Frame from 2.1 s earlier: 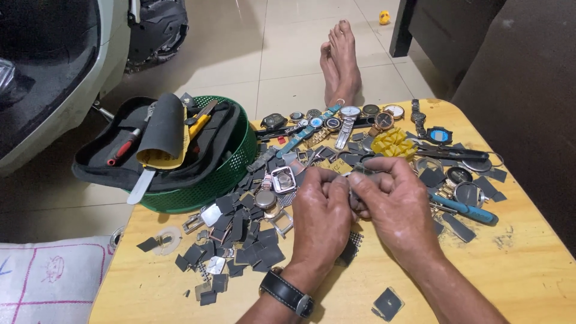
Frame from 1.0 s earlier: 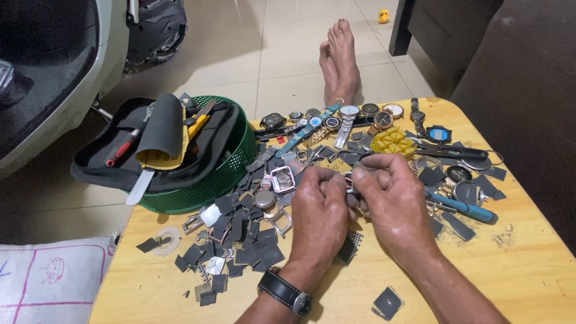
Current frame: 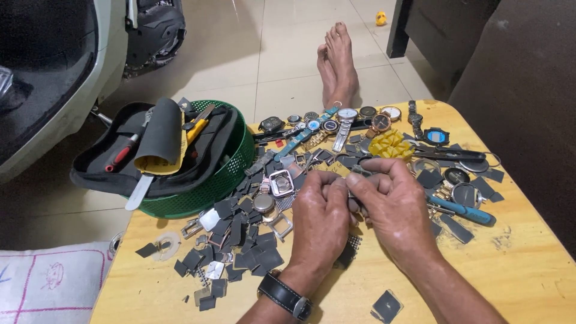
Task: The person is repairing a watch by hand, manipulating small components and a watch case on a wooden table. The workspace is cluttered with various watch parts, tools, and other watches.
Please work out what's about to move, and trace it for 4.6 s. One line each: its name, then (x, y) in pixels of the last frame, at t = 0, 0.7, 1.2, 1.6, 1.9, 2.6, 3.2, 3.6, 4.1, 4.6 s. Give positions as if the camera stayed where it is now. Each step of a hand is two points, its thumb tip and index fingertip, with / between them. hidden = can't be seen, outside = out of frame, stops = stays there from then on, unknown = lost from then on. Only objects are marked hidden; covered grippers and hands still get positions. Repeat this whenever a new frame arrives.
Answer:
left hand: (342, 184)/(346, 183) (348, 187)/(359, 180) (350, 187)/(359, 184) (351, 184)/(346, 173) (348, 185)/(343, 173) (349, 185)/(345, 173) (351, 187)/(345, 174) (347, 186)/(343, 173) (350, 188)/(356, 187) (342, 184)/(347, 178)
right hand: (353, 184)/(363, 164) (363, 182)/(365, 166) (362, 177)/(365, 165) (358, 176)/(359, 171) (359, 177)/(359, 169) (357, 177)/(356, 167) (360, 176)/(358, 168) (362, 178)/(357, 170) (364, 175)/(362, 166) (360, 184)/(362, 169)

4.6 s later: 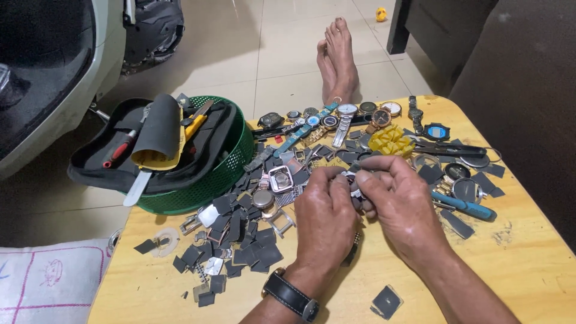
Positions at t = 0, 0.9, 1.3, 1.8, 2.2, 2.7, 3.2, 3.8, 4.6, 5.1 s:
silver metal-band wristwatch: (355, 188) (359, 189) (355, 191) (358, 192) (356, 195) (359, 195) (360, 193) (358, 192) (359, 193) (358, 199)
left hand: (342, 181)/(347, 174) (351, 182)/(349, 190) (348, 182)/(351, 182) (350, 185)/(353, 190) stops
right hand: (360, 181)/(362, 165) (363, 175)/(368, 163) (359, 181)/(362, 166) (360, 174)/(362, 168) (356, 184)/(358, 174) (361, 186)/(364, 167) (362, 179)/(366, 171) (360, 178)/(359, 171) (360, 177)/(358, 175) (359, 188)/(357, 176)

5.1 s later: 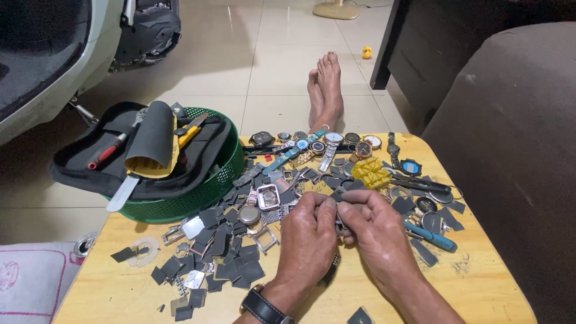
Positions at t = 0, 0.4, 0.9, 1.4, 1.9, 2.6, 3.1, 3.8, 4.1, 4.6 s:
right hand: (342, 210)/(340, 198) (347, 204)/(347, 197) (342, 208)/(341, 201) (347, 196)/(348, 193) (340, 211)/(343, 195) (350, 198)/(350, 193) (347, 204)/(349, 195) (346, 206)/(346, 202) (347, 206)/(348, 195) (352, 196)/(354, 189)

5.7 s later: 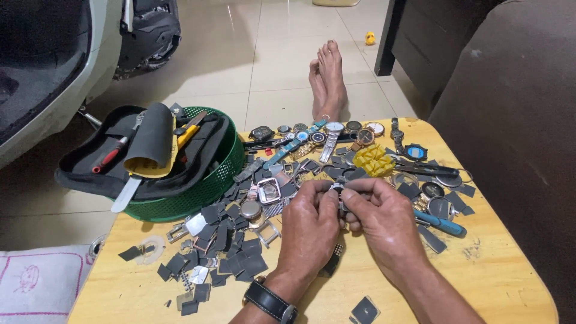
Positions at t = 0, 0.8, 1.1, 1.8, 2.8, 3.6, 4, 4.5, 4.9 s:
left hand: (334, 195)/(334, 189) (331, 197)/(339, 196) (335, 199)/(342, 201) (335, 199)/(343, 197) (333, 198)/(335, 198) stops
right hand: (345, 200)/(343, 189) (346, 198)/(343, 189) (349, 194)/(345, 185) (356, 190)/(350, 181) (349, 197)/(342, 187) (349, 194)/(347, 183) (348, 200)/(346, 185) (351, 189)/(349, 183) (343, 199)/(344, 183)

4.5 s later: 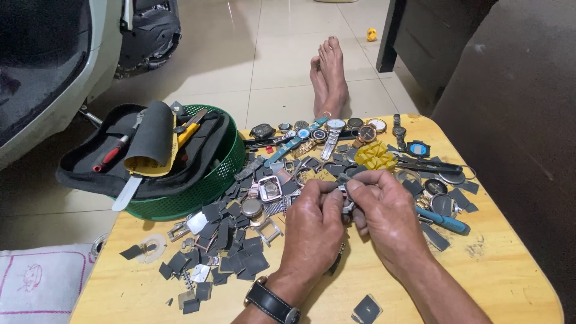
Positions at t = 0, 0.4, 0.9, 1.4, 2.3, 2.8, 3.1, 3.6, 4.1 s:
left hand: (339, 197)/(339, 193) (332, 193)/(337, 192) (328, 192)/(333, 189) (327, 193)/(331, 186) (327, 189)/(332, 187) (331, 193)/(336, 191) (332, 193)/(337, 190) (330, 191)/(324, 176) (335, 200)/(342, 195)
right hand: (353, 187)/(351, 181) (345, 197)/(346, 181) (345, 199)/(348, 176) (343, 199)/(347, 177) (342, 199)/(349, 178) (346, 187)/(355, 174) (347, 189)/(355, 178) (343, 198)/(347, 182) (351, 188)/(353, 175)

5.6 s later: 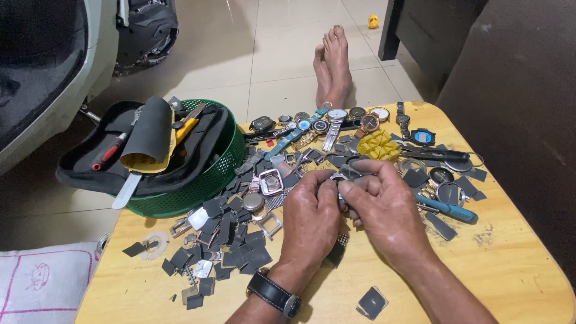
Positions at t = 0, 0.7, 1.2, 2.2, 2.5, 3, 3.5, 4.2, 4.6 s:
silver metal-band wristwatch: (340, 189) (347, 189) (354, 196) (351, 193) (351, 192) (347, 190) (351, 193) (344, 190) (344, 190)
left hand: (330, 184)/(337, 179) (334, 188)/(347, 180) (343, 191)/(348, 191) (340, 190)/(345, 189) (339, 189)/(344, 187) (336, 188)/(340, 185) (341, 190)/(343, 186) (334, 188)/(336, 183) (332, 188)/(336, 183)
right hand: (344, 191)/(354, 165) (354, 177)/(360, 165) (354, 177)/(356, 164) (352, 174)/(353, 166) (352, 174)/(349, 168) (355, 179)/(357, 166) (351, 175)/(354, 166) (349, 186)/(353, 170) (348, 183)/(353, 169)

